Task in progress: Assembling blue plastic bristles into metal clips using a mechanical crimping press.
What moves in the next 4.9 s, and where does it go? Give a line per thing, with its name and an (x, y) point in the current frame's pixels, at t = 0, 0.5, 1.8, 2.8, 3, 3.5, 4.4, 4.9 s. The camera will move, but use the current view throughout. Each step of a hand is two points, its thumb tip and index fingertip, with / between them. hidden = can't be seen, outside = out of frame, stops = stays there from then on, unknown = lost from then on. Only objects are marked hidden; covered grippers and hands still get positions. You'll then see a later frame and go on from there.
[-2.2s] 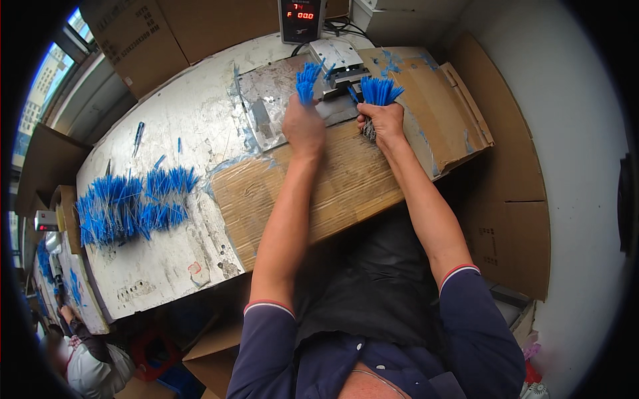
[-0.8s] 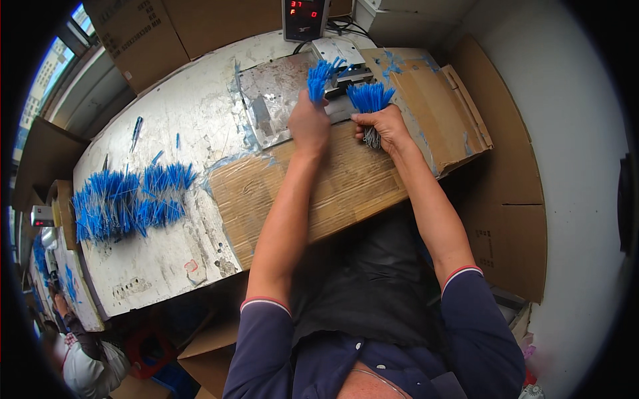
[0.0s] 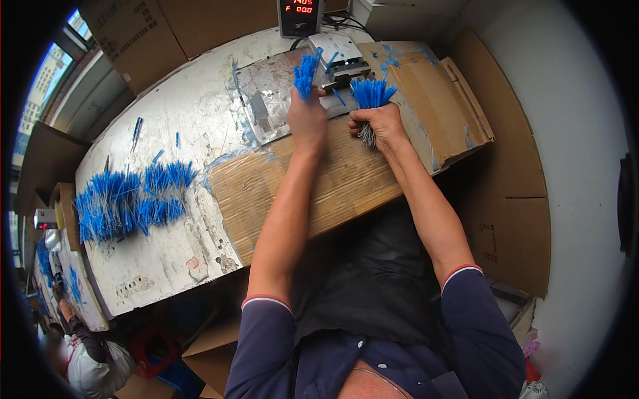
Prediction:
bundle of blue plastic bristles: (306, 77) (299, 77) (327, 81) (332, 81) (332, 80) (335, 83) (340, 82) (343, 84)
bundle of blue bristles with metal ends: (370, 104) (376, 94) (378, 101) (377, 95) (379, 100) (376, 95) (379, 96) (383, 101)
left hand: (316, 90)/(314, 87) (308, 88)/(305, 88) (318, 102)/(317, 95) (319, 99)/(317, 91) (320, 99)/(318, 92) (320, 101)/(320, 94) (327, 102)/(324, 91) (324, 100)/(326, 93)
right hand: (352, 113)/(357, 112) (357, 101)/(360, 104) (362, 106)/(365, 108) (359, 98)/(363, 99) (361, 103)/(365, 104) (357, 103)/(361, 106) (360, 97)/(362, 96) (365, 104)/(369, 105)

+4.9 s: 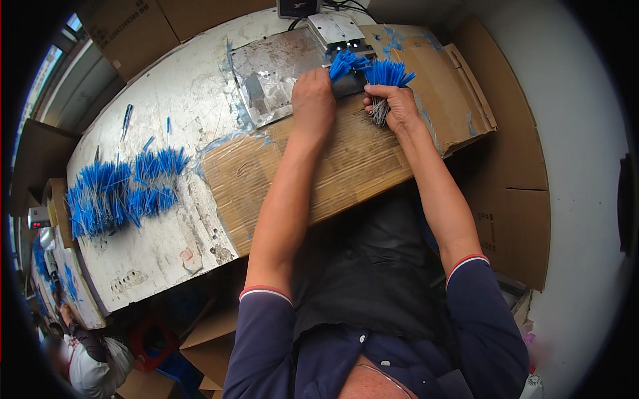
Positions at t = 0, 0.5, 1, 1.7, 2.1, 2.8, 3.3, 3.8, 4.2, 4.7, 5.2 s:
bundle of blue plastic bristles: (343, 66) (314, 57) (333, 60) (336, 63) (338, 59) (308, 56) (332, 60) (337, 62) (311, 54) (329, 58) (334, 62)
bundle of blue bristles with metal ends: (385, 84) (376, 78) (381, 78) (380, 83) (369, 87) (376, 74) (381, 77) (381, 79) (376, 72) (382, 76) (382, 81)
left hand: (323, 82)/(325, 75) (307, 81)/(305, 74) (319, 78)/(316, 73) (320, 83)/(321, 73) (336, 73)/(332, 69) (314, 67)/(310, 68) (322, 77)/(316, 71) (322, 82)/(322, 73) (308, 76)/(306, 73) (322, 74)/(314, 74) (323, 78)/(319, 73)
right hand: (366, 87)/(370, 87) (358, 86)/(361, 89) (363, 78)/(363, 79) (361, 86)/(365, 86) (352, 96)/(355, 93) (356, 79)/(358, 79) (361, 80)/(364, 79) (361, 85)/(364, 87) (357, 80)/(361, 82) (361, 77)/(363, 78) (361, 84)/(365, 82)

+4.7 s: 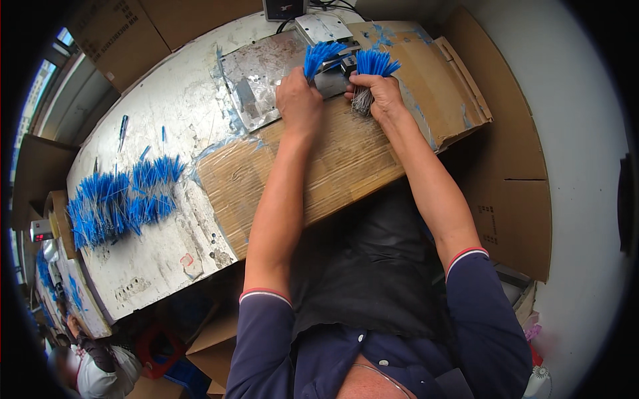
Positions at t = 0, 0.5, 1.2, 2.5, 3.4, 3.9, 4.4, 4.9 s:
bundle of blue plastic bristles: (318, 58) (323, 62) (307, 56) (296, 56) (299, 55) (269, 66) (239, 95) (235, 120)
left hand: (312, 75)/(305, 75) (313, 78)/(309, 74) (304, 74)/(298, 72) (296, 77)/(292, 73) (301, 77)/(297, 72) (294, 74)/(292, 69) (267, 96)/(264, 92) (264, 116)/(260, 110)

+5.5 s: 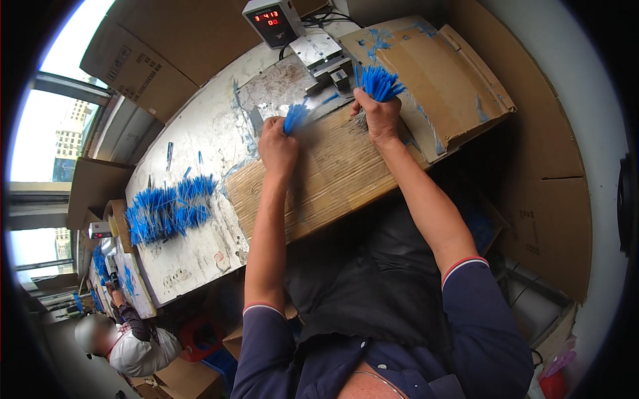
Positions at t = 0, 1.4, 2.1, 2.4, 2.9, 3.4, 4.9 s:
bundle of blue plastic bristles: (294, 120) (294, 118) (295, 99) (289, 97) (288, 92) (286, 91) (270, 109)
bundle of blue bristles with metal ends: (377, 92) hidden (372, 89) (371, 89) (372, 88) (373, 88) (365, 97)
left hand: (295, 125)/(288, 122) (291, 136)/(292, 130) (311, 108)/(310, 109) (306, 105)/(306, 105) (307, 102)/(304, 101) (304, 102)/(302, 102) (287, 105)/(288, 106)

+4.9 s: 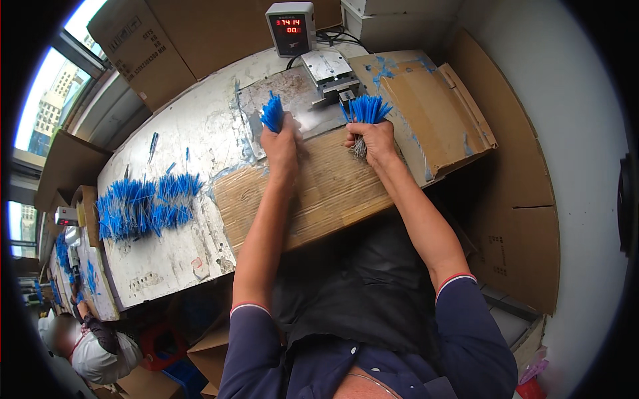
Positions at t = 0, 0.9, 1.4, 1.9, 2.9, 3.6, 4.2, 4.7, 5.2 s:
bundle of blue plastic bristles: (273, 116) (285, 105) (287, 105) (312, 104) (309, 107) (319, 116) (327, 117) (298, 107) (306, 109)
bundle of blue bristles with metal ends: (366, 120) (362, 103) (362, 103) (359, 106) (368, 112) (361, 95) (358, 98) (356, 115) (350, 124)
left hand: (290, 115)/(291, 117) (294, 106)/(291, 107) (293, 105)/(286, 108) (308, 115)/(303, 109) (319, 120)/(319, 112) (323, 130)/(327, 125) (329, 128)/(330, 125) (315, 115)/(316, 114) (320, 116)/(318, 113)
right hand: (348, 123)/(352, 122) (347, 111)/(351, 115) (345, 110)/(349, 113) (338, 108)/(340, 110) (346, 111)/(351, 111) (345, 106)/(347, 104) (343, 111)/(346, 109) (336, 124)/(343, 119) (331, 134)/(337, 127)

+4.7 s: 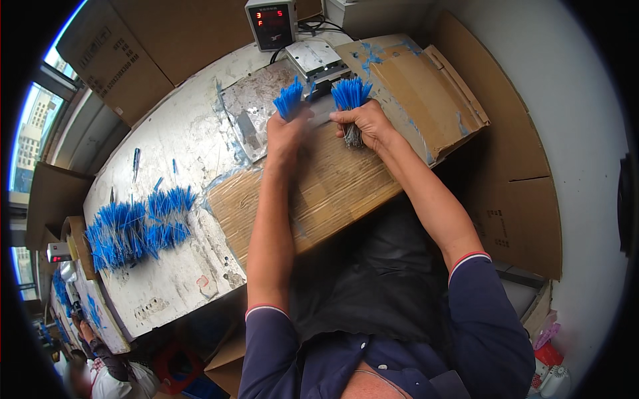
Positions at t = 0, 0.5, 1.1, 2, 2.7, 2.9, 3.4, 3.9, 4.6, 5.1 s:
bundle of blue plastic bristles: (289, 102) (297, 103) (269, 105) (312, 97) (305, 99) (317, 100) (309, 101) (308, 98) (284, 99) (313, 95)
bundle of blue bristles with metal ends: (350, 105) (346, 114) (355, 90) (359, 99) (339, 97) (339, 96) (349, 108) (359, 111) (358, 91) (366, 94)
left hand: (307, 108)/(308, 107) (313, 109)/(310, 106) (284, 103)/(284, 104) (309, 112)/(306, 104) (315, 103)/(316, 104) (326, 102)/(322, 99) (327, 105)/(322, 103) (326, 104)/(321, 103) (295, 98)/(289, 101) (308, 107)/(306, 103)
right hand: (331, 116)/(337, 110) (328, 127)/(332, 119) (337, 101)/(343, 100) (343, 104)/(347, 106) (340, 112)/(352, 87) (338, 110)/(353, 84) (340, 120)/(339, 109) (343, 119)/(346, 114) (340, 101)/(346, 100) (350, 98)/(353, 98)

